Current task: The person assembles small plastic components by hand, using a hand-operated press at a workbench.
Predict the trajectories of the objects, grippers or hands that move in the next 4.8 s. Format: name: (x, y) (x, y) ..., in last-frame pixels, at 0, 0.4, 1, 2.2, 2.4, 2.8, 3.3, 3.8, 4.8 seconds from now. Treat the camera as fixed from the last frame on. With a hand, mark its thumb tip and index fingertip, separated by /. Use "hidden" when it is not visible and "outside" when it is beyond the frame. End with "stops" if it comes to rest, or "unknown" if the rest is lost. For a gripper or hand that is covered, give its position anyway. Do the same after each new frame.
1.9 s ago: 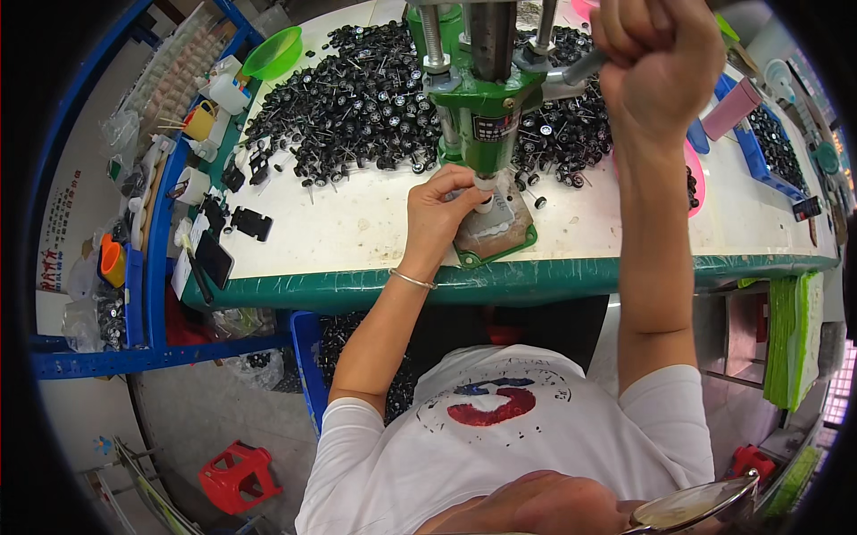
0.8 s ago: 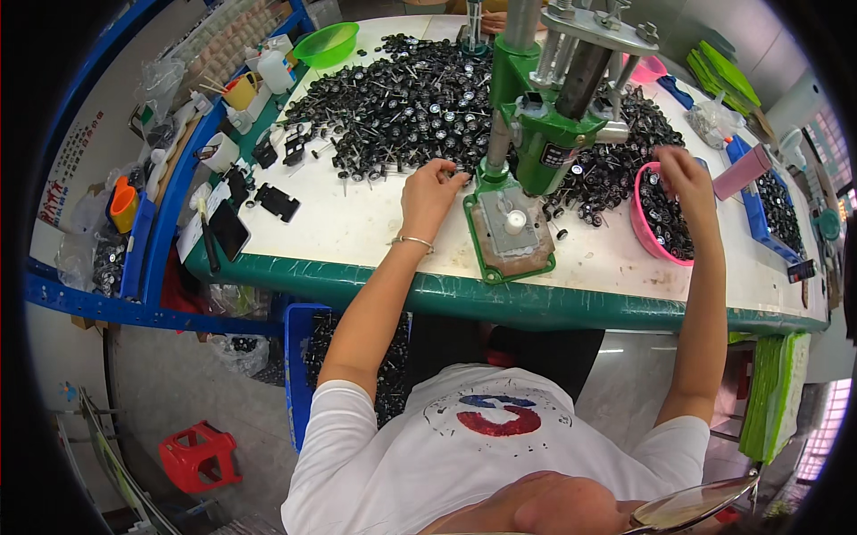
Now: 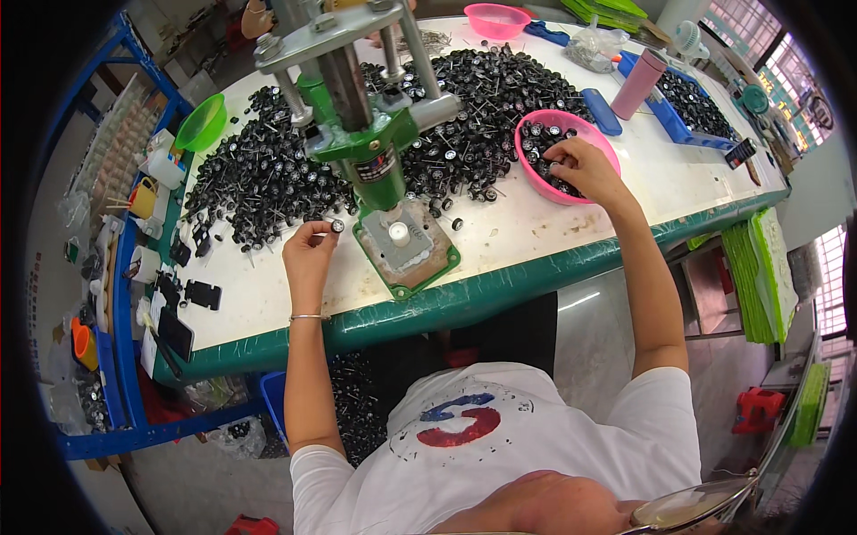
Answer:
metal press lever handle: (420, 56) (420, 56) (420, 56) (405, 65) (382, 86) (452, 58) (421, 47) (416, 53) (416, 53)
black toy wheel with axle: (336, 227) (349, 220) (376, 225) (398, 221) (399, 224) (400, 225) (327, 260) hidden hidden
small black toy wheel: hidden (479, 173) (397, 229) (401, 235) (401, 235) (401, 235) hidden hidden hidden
black toy wheel with axle: hidden hidden hidden hidden hidden hidden hidden (343, 211) (347, 231)
left hand: (333, 235)/(332, 231) (357, 229)/(352, 212) (382, 234)/(378, 218) (401, 223)/(396, 214) (401, 224)/(396, 217) (403, 226)/(394, 208) (329, 223)/(332, 231) (358, 214)/(348, 209) (336, 215)/(352, 209)
right hand: (555, 170)/(551, 159) (487, 176)/(482, 165) (405, 232)/(402, 218) outside outside outside/(528, 45) (436, 18)/(430, 31) (565, 175)/(568, 166) (429, 217)/(422, 208)

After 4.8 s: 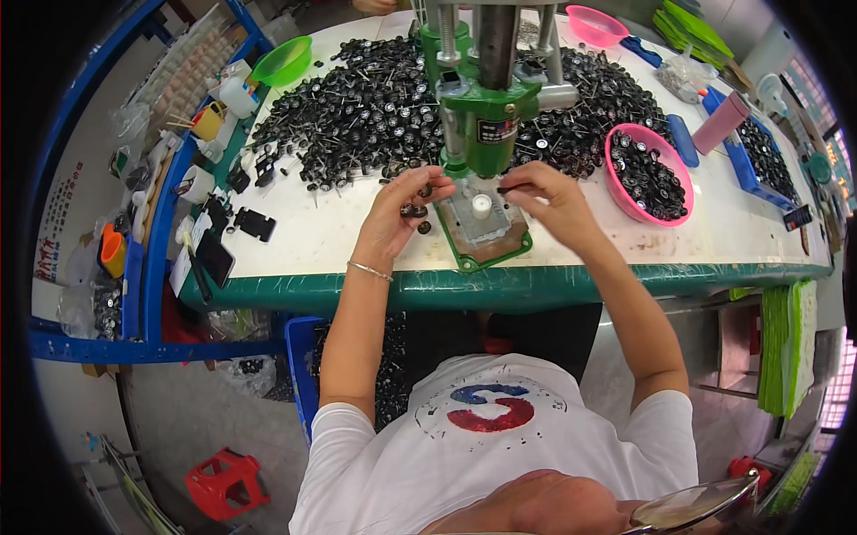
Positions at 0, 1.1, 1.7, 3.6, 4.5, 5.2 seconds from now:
metal press lever handle: (549, 33) (549, 33) (557, 52) (547, 36) stops
black toy wheel with axle: (426, 191) (479, 193) (480, 195) hidden hidden hidden
black toy wheel with axle: (408, 210) (448, 186) (452, 184) (381, 168) (341, 170) (343, 182)
small black toy wheel: (503, 190) (481, 206) (481, 206) hidden hidden hidden
black toy wheel with axle: hidden hidden hidden hidden (368, 152) (387, 175)
left hand: (419, 173)/(435, 171) (489, 198)/(483, 201) (490, 193)/(483, 193) (397, 175)/(386, 172) (379, 162)/(373, 164) (381, 182)/(386, 175)
right hand: (512, 197)/(507, 187) (597, 125)/(589, 104) outside (649, 181)/(651, 171) (651, 172)/(649, 162) (495, 194)/(490, 182)

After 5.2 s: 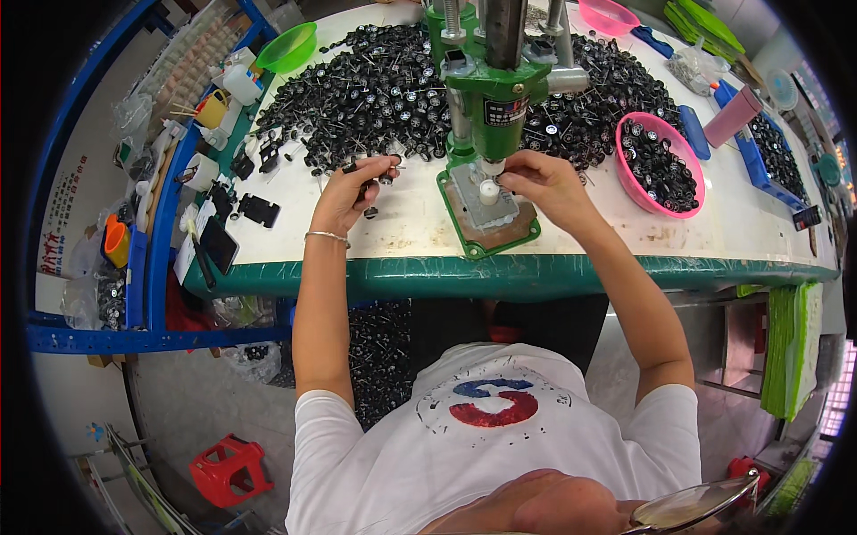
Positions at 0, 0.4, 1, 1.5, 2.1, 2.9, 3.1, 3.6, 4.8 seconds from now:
metal press lever handle: (557, 24) (557, 24) (557, 24) (557, 24) (568, 33) (642, 44) (581, 25) (563, 17) (563, 17)
black toy wheel with axle: (349, 167) (350, 165) (361, 166) (434, 183) (445, 167) (443, 174) (448, 168) (332, 297) hidden
black toy wheel with axle: (394, 160) (397, 149) (409, 156) (485, 178) (491, 178) (489, 182) (490, 182) hidden hidden
left hand: (387, 167)/(393, 160) (390, 154)/(397, 152) (416, 169)/(420, 154) (486, 191)/(482, 182) (493, 181)/(484, 178) (490, 186)/(484, 179) (489, 179)/(485, 174) (356, 311)/(361, 290) (394, 179)/(391, 168)
right hand: (504, 180)/(499, 169) (494, 178)/(494, 174) (522, 168)/(513, 161) (585, 112)/(567, 108) outside (713, 41)/(677, 59) outside (634, 76)/(624, 74) (603, 165)/(597, 152)

